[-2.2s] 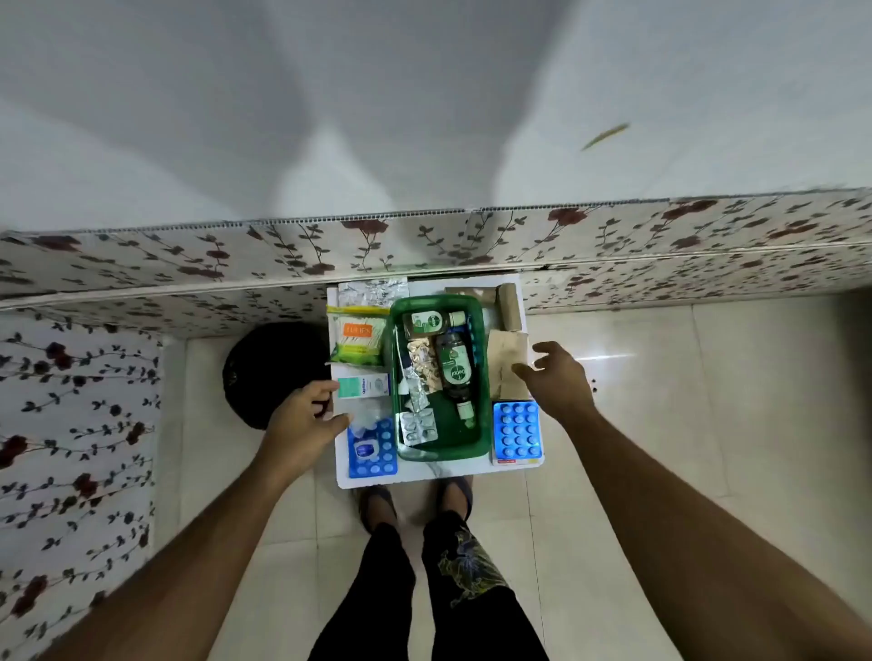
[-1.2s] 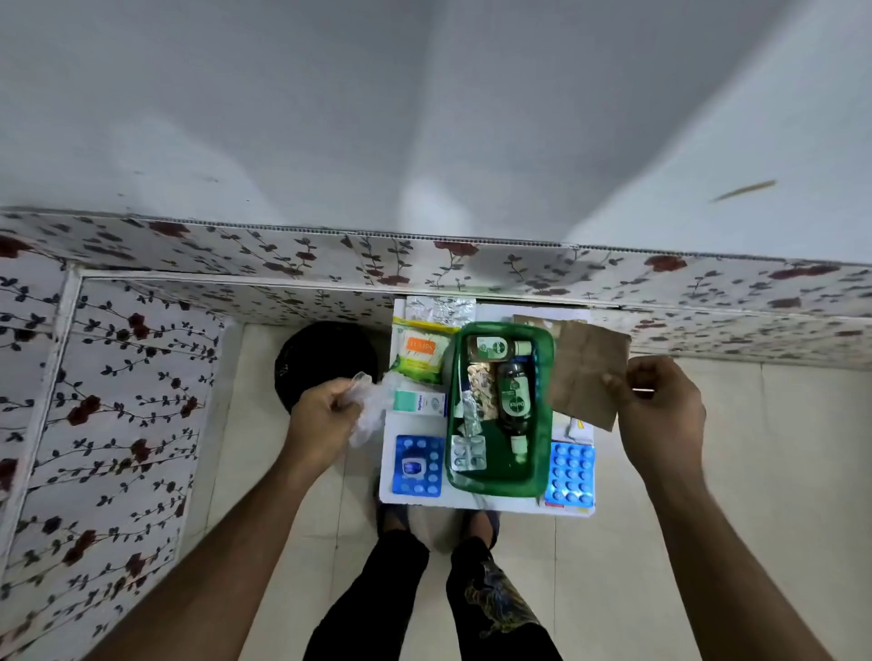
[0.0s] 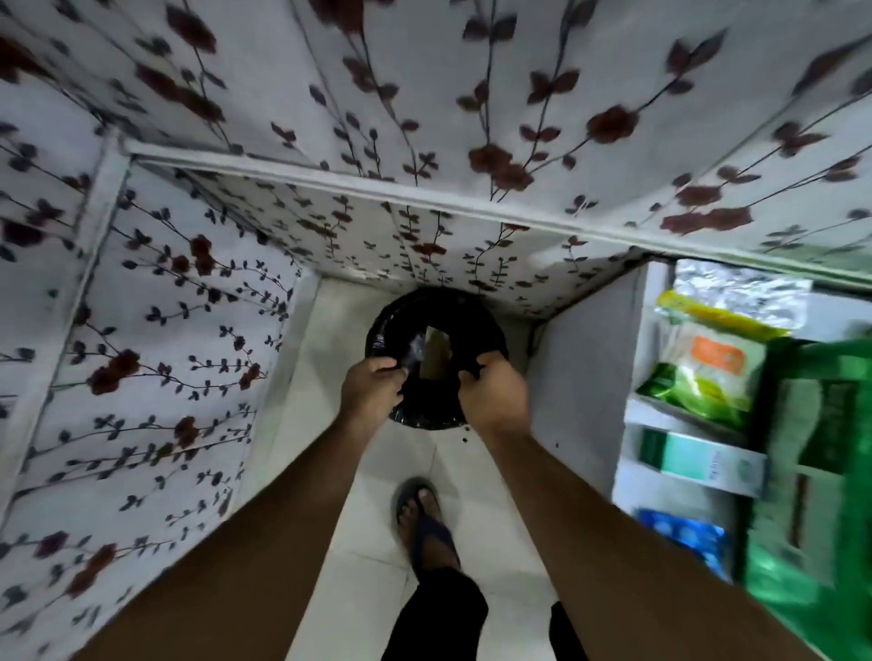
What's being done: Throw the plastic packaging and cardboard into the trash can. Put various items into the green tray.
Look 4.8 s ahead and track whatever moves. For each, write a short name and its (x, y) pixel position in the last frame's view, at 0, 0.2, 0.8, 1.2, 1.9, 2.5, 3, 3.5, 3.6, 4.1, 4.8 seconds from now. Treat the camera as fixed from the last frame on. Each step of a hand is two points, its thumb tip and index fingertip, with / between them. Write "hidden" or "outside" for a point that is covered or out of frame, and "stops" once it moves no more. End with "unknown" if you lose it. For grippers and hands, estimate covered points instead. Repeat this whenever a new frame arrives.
white and green medicine box: (703, 461) (703, 461) (703, 461) (717, 466) outside outside hidden hidden hidden outside outside
left hand: (401, 374)/(392, 366) (437, 395)/(440, 384) (738, 502)/(726, 426) (702, 498)/(700, 435) outside outside (767, 483)/(799, 472) (732, 508)/(762, 502) (730, 505)/(767, 500) (720, 506)/(759, 503) (712, 574)/(729, 545)
right hand: (465, 371)/(479, 361) (528, 384)/(533, 361) outside outside outside outside outside outside outside outside outside

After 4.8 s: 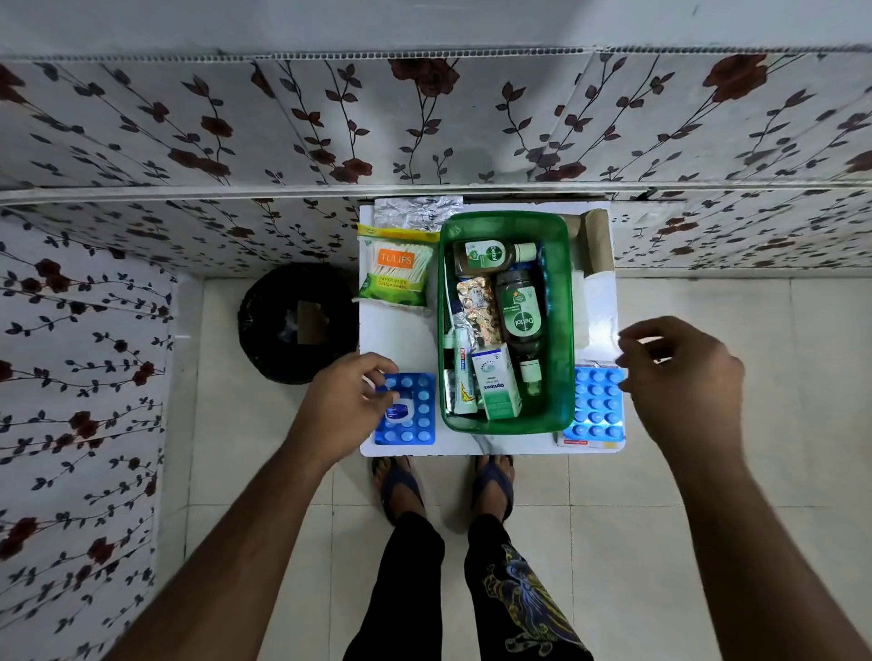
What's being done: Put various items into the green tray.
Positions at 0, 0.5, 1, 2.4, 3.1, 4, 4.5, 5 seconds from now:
small blue-lidded jar: (398, 410) (400, 410) (513, 302) (534, 404) stops
blue blister pack: (595, 403) (594, 400) (625, 372) (475, 311) (472, 308) hidden hidden hidden
blue blister pack: (407, 409) (407, 409) (407, 409) (407, 409) (410, 406) (527, 300) (516, 305) (516, 305)
white gauze roll: (580, 311) (580, 311) (580, 311) (580, 311) (580, 311) (577, 311) (636, 293) (470, 283)
left hand: (392, 394)/(397, 374) (409, 422)/(409, 385) (525, 315)/(521, 277) (387, 312)/(397, 305) (415, 419)/(390, 371) (506, 284)/(526, 250) (500, 265)/(507, 229) (377, 277)/(392, 259)
right hand: (628, 343)/(623, 336) (597, 401)/(616, 374) (653, 357)/(661, 352) (500, 290)/(497, 274) (609, 390)/(633, 367) (561, 316)/(581, 302) (624, 295)/(635, 287) (471, 294)/(481, 302)

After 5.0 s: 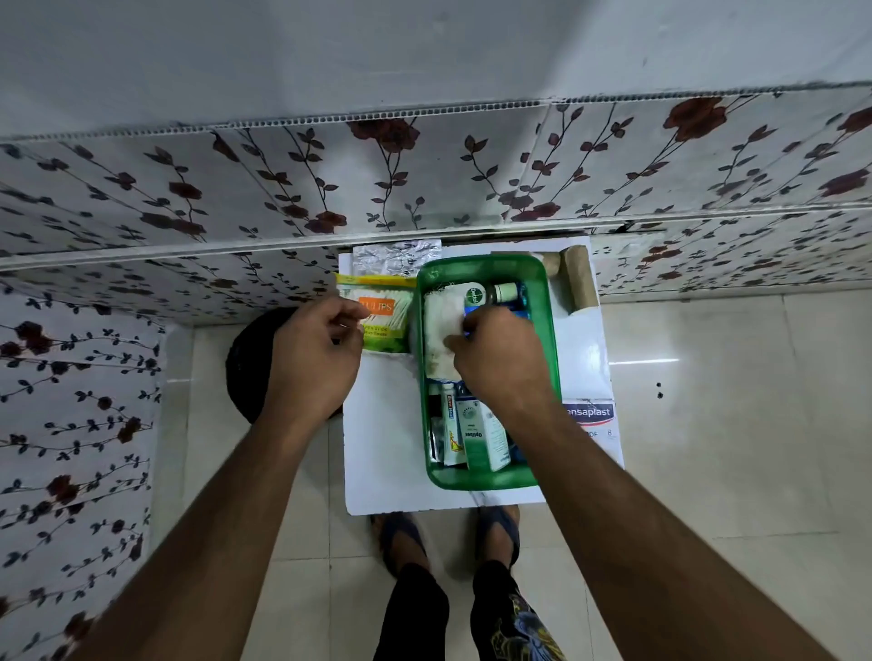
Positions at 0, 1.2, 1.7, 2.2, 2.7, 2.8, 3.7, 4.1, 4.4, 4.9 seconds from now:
yellow-green cotton swab packet: (379, 313) (377, 326) (339, 312) (513, 428) (499, 432) stops
brown bandage roll: (579, 278) (590, 287) (599, 300) (623, 303) (561, 303) (516, 310) stops
brown bandage roll: (544, 263) (544, 263) (544, 263) (544, 263) (544, 263) (544, 263) (530, 258) (526, 261) (545, 265) (594, 272)
silver foil pill strip: (395, 259) (395, 259) (395, 259) (395, 259) (395, 259) (395, 259) (411, 259) (394, 288) (382, 288) (458, 311)
left hand: (354, 329)/(368, 310) (386, 331)/(353, 292) (356, 312)/(341, 274) (509, 413)/(502, 377) (472, 360)/(469, 337) (426, 333)/(434, 315) (394, 287)/(399, 260) (383, 311)/(374, 262) (371, 296)/(361, 279) (444, 309)/(425, 279)
right hand: (451, 340)/(462, 348) (593, 278)/(598, 305) (604, 292)/(605, 294) (631, 291)/(627, 298) (554, 312)/(554, 315) (512, 322)/(533, 343) (547, 260)/(528, 245) (545, 278)/(540, 254) (555, 283)/(556, 263) (588, 298)/(594, 287)

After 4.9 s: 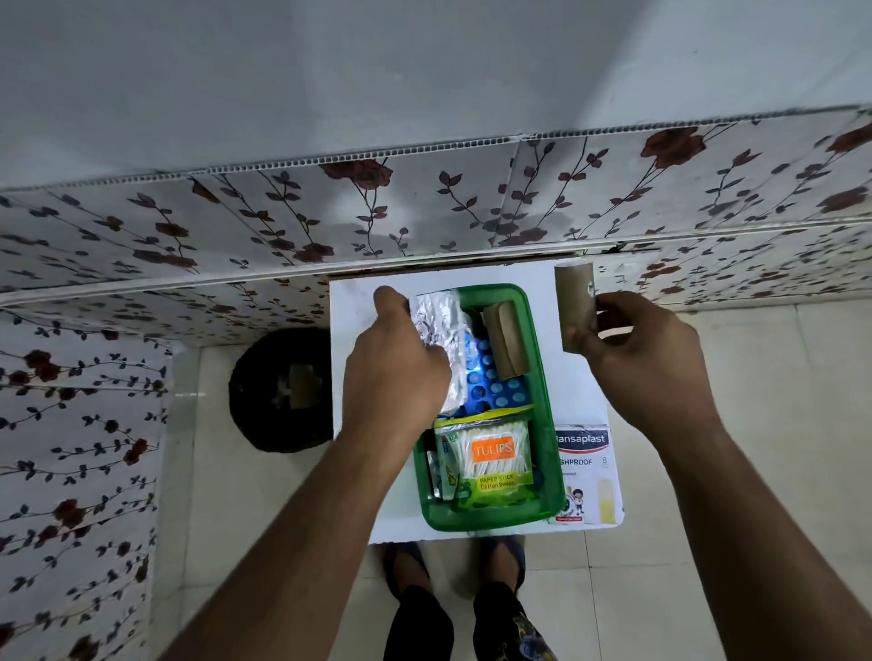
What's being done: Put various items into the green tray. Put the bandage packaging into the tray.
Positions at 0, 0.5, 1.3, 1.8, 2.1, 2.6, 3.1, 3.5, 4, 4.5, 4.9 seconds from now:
brown bandage roll: (576, 307) (540, 329) (471, 349) (497, 357) (517, 365) (517, 365) (517, 365) (517, 365) hidden hidden hidden
silver foil pill strip: (441, 345) (447, 357) (442, 369) (442, 369) (442, 369) (442, 369) hidden hidden hidden hidden hidden
Hansaplast bandage packet: (585, 474) (585, 474) (585, 474) (585, 474) (609, 482) (686, 458) (449, 365) (457, 367) (455, 356) stops
Hansaplast bandage packet: hidden hidden hidden hidden (623, 512) (623, 512) (623, 512) (602, 480) (572, 429) (455, 459) (457, 449)
left hand: (428, 342)/(408, 312) (448, 384)/(433, 312) (436, 373)/(418, 319) (515, 366)/(521, 346) (574, 390)/(586, 375) (617, 437)/(632, 347) (434, 364)/(429, 296) (444, 385)/(418, 326) (437, 370)/(393, 301) (389, 402)/(360, 354) (390, 403)/(386, 374)
right hand: (575, 328)/(582, 317) (535, 348)/(543, 338) (470, 366)/(495, 347) (592, 447)/(629, 433) (591, 468)/(617, 452) (661, 423)/(668, 412) (585, 478)/(628, 441) (601, 469)/(615, 460) (582, 425)/(590, 420) (464, 470)/(471, 403) (453, 474)/(451, 412)

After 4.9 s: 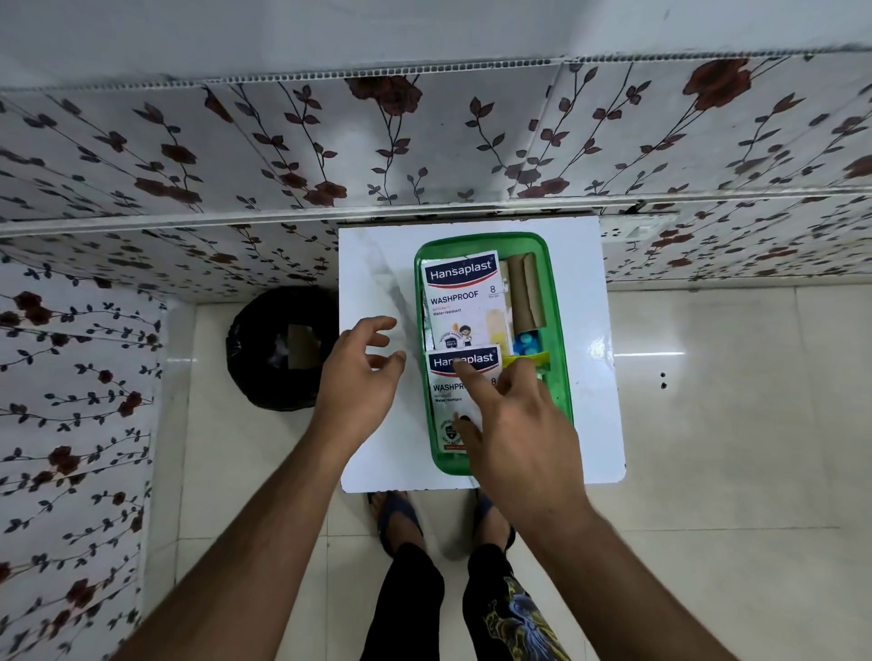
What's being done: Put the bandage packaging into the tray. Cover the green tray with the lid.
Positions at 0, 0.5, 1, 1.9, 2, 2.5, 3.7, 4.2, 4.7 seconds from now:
blue blister pack: (527, 343) (527, 343) (593, 334) hidden hidden hidden hidden hidden hidden
yellow-green cotton swab packet: (531, 363) (531, 363) (610, 393) hidden hidden hidden hidden hidden hidden
brown bandage roll: (526, 292) (526, 292) (607, 275) hidden hidden hidden hidden hidden hidden
Hansaplast bandage packet: (467, 304) (467, 304) (542, 272) hidden hidden hidden hidden hidden hidden
Hansaplast bandage packet: (466, 397) (477, 401) (536, 384) hidden hidden hidden hidden hidden hidden
green plastic tray: (493, 353) (491, 353) (563, 333) (562, 358) (495, 348) (495, 348) (496, 352) (493, 356) (489, 346)
green lid with yellow label: hidden hidden (452, 364) (482, 351) (476, 350) (495, 345) (495, 352) (492, 352) (488, 343)
left hand: (399, 349)/(396, 321) (415, 362)/(424, 356) (420, 359)/(411, 371) (562, 337)/(543, 328) (574, 332)/(548, 334) (453, 324)/(435, 289) (454, 229)/(449, 235) (460, 454)/(441, 388) (461, 449)/(439, 388)
right hand: (463, 419)/(463, 358) (559, 370)/(560, 374) (639, 370)/(621, 368) (569, 386)/(546, 367) (582, 380)/(554, 366) (546, 356)/(546, 328) (562, 244)/(543, 251) (520, 455)/(533, 385) (517, 447)/(539, 362)

